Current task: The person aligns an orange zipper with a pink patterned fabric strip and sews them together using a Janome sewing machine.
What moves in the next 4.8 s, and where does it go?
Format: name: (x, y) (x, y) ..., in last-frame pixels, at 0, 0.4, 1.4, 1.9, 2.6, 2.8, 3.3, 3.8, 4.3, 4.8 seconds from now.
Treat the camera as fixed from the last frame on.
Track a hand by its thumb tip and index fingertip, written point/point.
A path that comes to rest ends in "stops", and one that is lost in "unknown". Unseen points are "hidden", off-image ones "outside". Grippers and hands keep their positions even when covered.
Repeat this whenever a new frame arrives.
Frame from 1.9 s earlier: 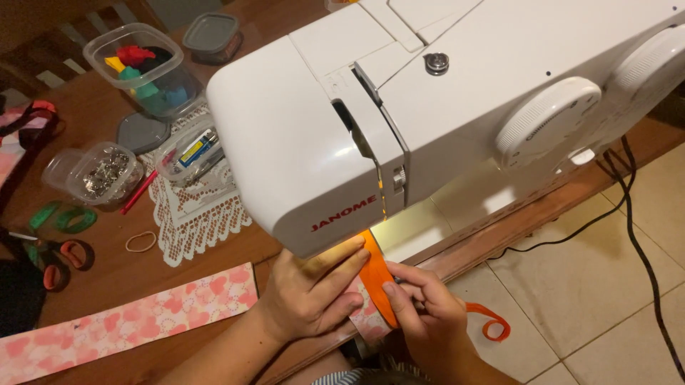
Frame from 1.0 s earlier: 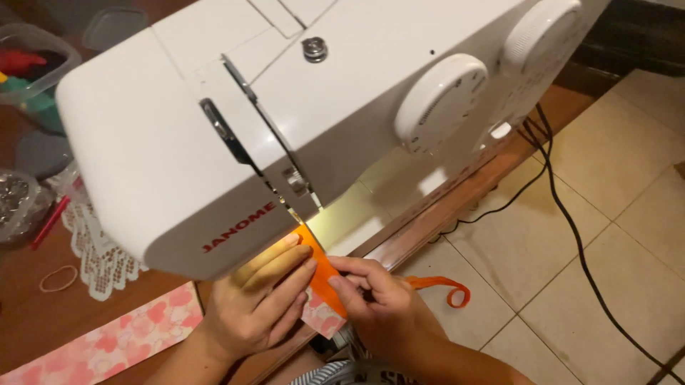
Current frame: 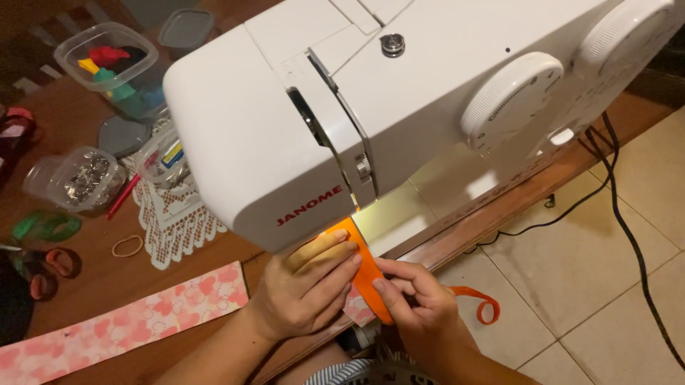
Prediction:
pink heart-patterned fabric strip: (358, 307) (357, 308) (349, 297) (358, 298) (331, 277) stops
tangle of black thread: (550, 200) (550, 200) (550, 200) (550, 200) (558, 230) (570, 251) (570, 252) (579, 258) (545, 276) (500, 336)
left hand: (347, 285)/(356, 259) (346, 284)/(354, 258) (347, 297)/(347, 241) (348, 302)/(349, 242) (338, 323)/(350, 290) (504, 379)/(508, 335) (551, 243)/(554, 244) (573, 243)/(575, 247) (513, 252)/(519, 256) (458, 339)/(467, 352)
right hand: (380, 287)/(380, 264) (381, 287)/(381, 262) (380, 287)/(376, 262) (496, 245)/(490, 236) (562, 234)/(558, 233) (577, 253)/(574, 252) (555, 267)/(549, 260) (555, 287)/(555, 276) (564, 295)/(558, 284) (549, 276)/(532, 266)

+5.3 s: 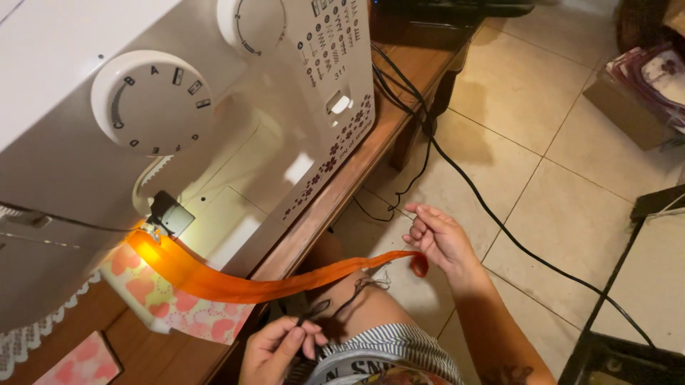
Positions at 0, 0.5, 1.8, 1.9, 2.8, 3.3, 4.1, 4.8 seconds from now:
pink heart-patterned fabric strip: (177, 303) (177, 303) (177, 303) (177, 303) (205, 321) (216, 324) (217, 324) (225, 322)
tangle of black thread: (337, 305) (276, 329) (328, 268) (351, 257) (334, 208) stops
left hand: (301, 329)/(316, 329) (232, 340)/(252, 326) (322, 267)/(335, 278) (353, 263)/(354, 262) (192, 357)/(167, 319) (172, 298)/(155, 261) (168, 296)/(168, 261) (172, 296)/(183, 271)
right hand: (417, 210)/(407, 208) (427, 266)/(419, 276) (447, 226)/(430, 226) (453, 216)/(438, 216) (247, 296)/(254, 293) (247, 313)/(274, 335) (252, 315)/(273, 337) (262, 309)/(292, 326)

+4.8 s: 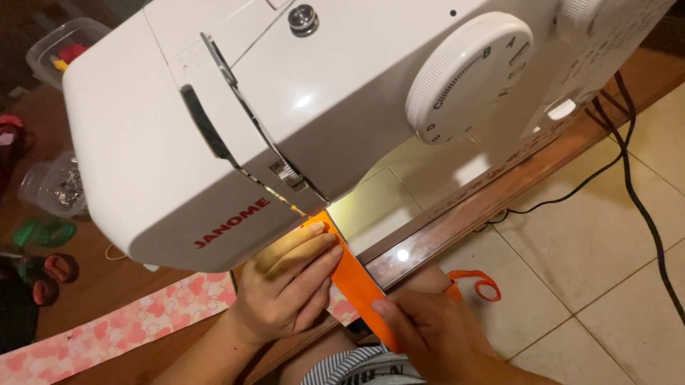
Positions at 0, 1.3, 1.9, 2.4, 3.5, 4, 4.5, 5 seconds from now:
left hand: (323, 275)/(338, 252) (326, 276)/(338, 251) (331, 285)/(336, 248) (334, 291)/(331, 240) (345, 300)/(333, 242) (343, 296)/(336, 248) (334, 286)/(334, 252) (326, 289)/(336, 258)
right hand: (381, 305)/(405, 333) (381, 300)/(373, 296) (381, 296)/(379, 304) (379, 286)/(375, 300) (366, 278)/(362, 290) (361, 273)/(356, 281) (359, 271)/(363, 282) (361, 278)/(368, 257)

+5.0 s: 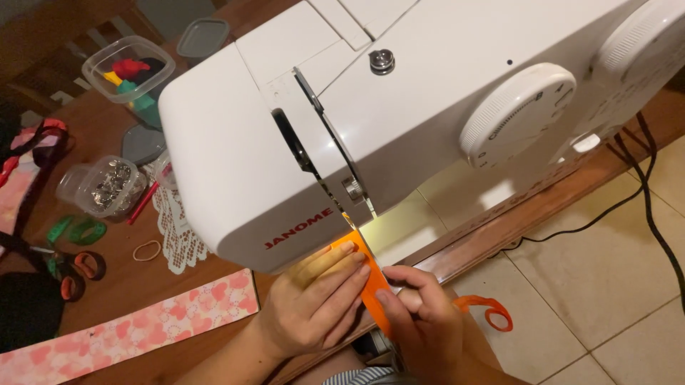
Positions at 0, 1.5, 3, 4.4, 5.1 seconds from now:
orange zipper: (375, 287) (365, 272) (364, 272) (357, 270) (359, 269)
left hand: (356, 298)/(367, 269) (349, 295)/(356, 271) (346, 302)/(356, 280) (341, 293)/(342, 257) (341, 300)/(334, 244)
right hand: (384, 292)/(390, 271) (394, 292)/(377, 271) (402, 315)/(376, 273) (362, 276)/(358, 249) (349, 282)/(357, 237)

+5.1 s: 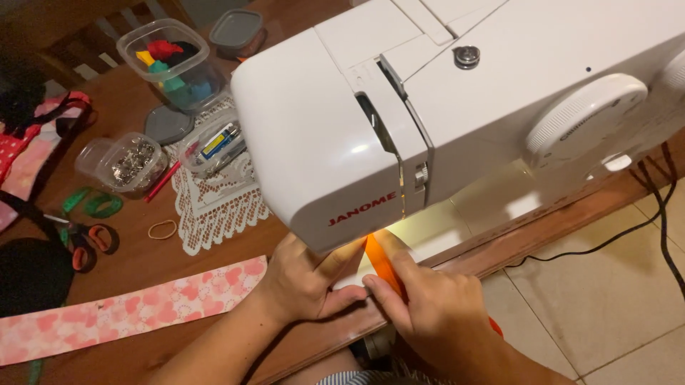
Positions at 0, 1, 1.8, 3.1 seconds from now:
orange zipper: (383, 265) (380, 256) (373, 251) (307, 240)
pink heart-patterned fabric strip: hidden (235, 90) (243, 120) (231, 181)
left hand: (364, 293)/(363, 238) (348, 281)/(346, 219) (336, 251)/(325, 221) (291, 225)/(291, 213)
right hand: (371, 278)/(383, 235) (377, 282)/(389, 226) (375, 281)/(383, 221) (473, 167)/(476, 145)

